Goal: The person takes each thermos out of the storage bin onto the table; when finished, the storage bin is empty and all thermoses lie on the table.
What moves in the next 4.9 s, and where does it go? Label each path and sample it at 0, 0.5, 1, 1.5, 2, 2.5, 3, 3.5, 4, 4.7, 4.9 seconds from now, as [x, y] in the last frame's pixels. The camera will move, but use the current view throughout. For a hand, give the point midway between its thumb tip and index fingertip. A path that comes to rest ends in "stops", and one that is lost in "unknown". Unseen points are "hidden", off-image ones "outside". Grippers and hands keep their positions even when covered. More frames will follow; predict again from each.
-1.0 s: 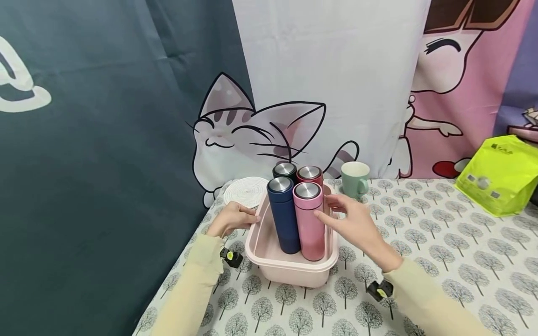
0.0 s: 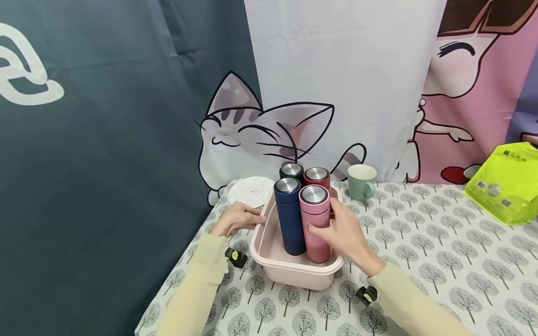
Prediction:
pink thermos: [316, 224] [317, 221] [320, 214] [328, 206] [339, 197] [358, 191] [369, 195] [371, 198] [371, 201] [375, 200] [377, 200]
right hand: [313, 215] [314, 213] [319, 207] [328, 198] [342, 191] [358, 186] [370, 185] [371, 188] [372, 190] [375, 189] [377, 189]

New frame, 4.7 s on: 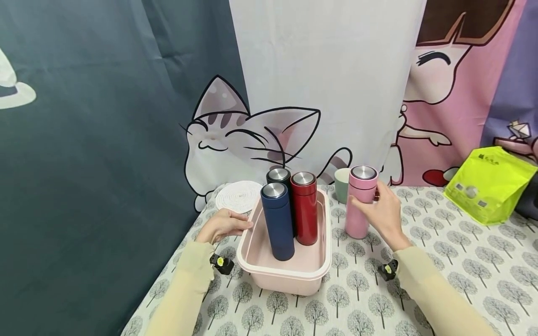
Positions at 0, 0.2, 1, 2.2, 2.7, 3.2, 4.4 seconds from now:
red thermos: [305, 208] [305, 208] [305, 208] [305, 208] [305, 213] [308, 212] [321, 200]
right hand: [361, 192] [362, 192] [370, 195] [324, 200] [304, 201] [304, 203] [322, 190]

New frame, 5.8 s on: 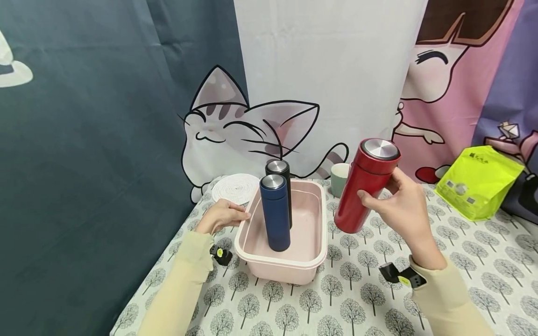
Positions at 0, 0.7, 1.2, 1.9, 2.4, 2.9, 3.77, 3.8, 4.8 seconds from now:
red thermos: [365, 186] [376, 203] [389, 206] [400, 204] stops
right hand: [367, 183] [378, 199] [392, 203] [402, 200] [403, 199] [401, 197] [422, 195] [422, 195] [365, 203]

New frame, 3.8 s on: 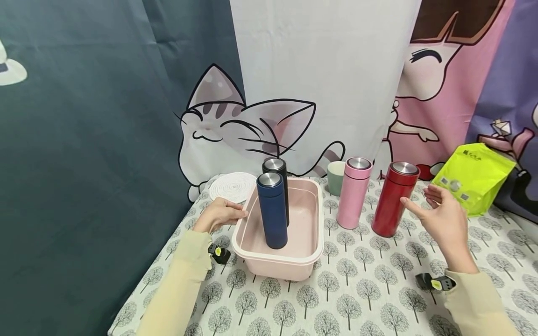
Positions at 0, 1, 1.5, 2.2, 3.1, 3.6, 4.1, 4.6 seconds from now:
right hand: [417, 192] [361, 200] [332, 206] [308, 207] [278, 206] [272, 210] stops

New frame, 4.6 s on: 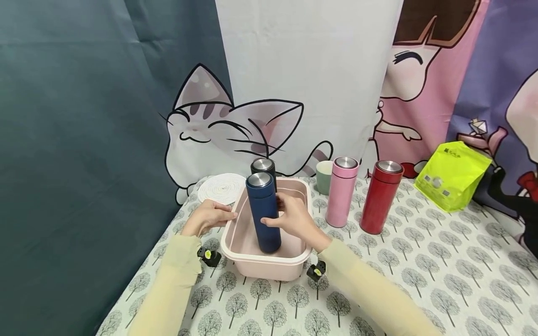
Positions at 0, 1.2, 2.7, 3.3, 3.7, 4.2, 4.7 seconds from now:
navy blue thermos: [264, 213] [275, 199] [326, 181] [346, 185] [360, 188] [372, 198] [385, 206]
right hand: [264, 210] [277, 201] [325, 185] [346, 189] [359, 192] [373, 201] [386, 208]

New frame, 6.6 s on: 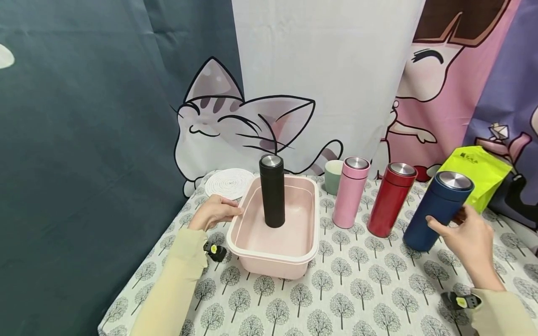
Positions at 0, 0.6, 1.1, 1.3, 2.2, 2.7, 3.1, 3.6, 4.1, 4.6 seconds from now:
right hand: [440, 214] [440, 209] [441, 207] [448, 208] [459, 209] [428, 206] [401, 206] [376, 202] [356, 199] [338, 196]

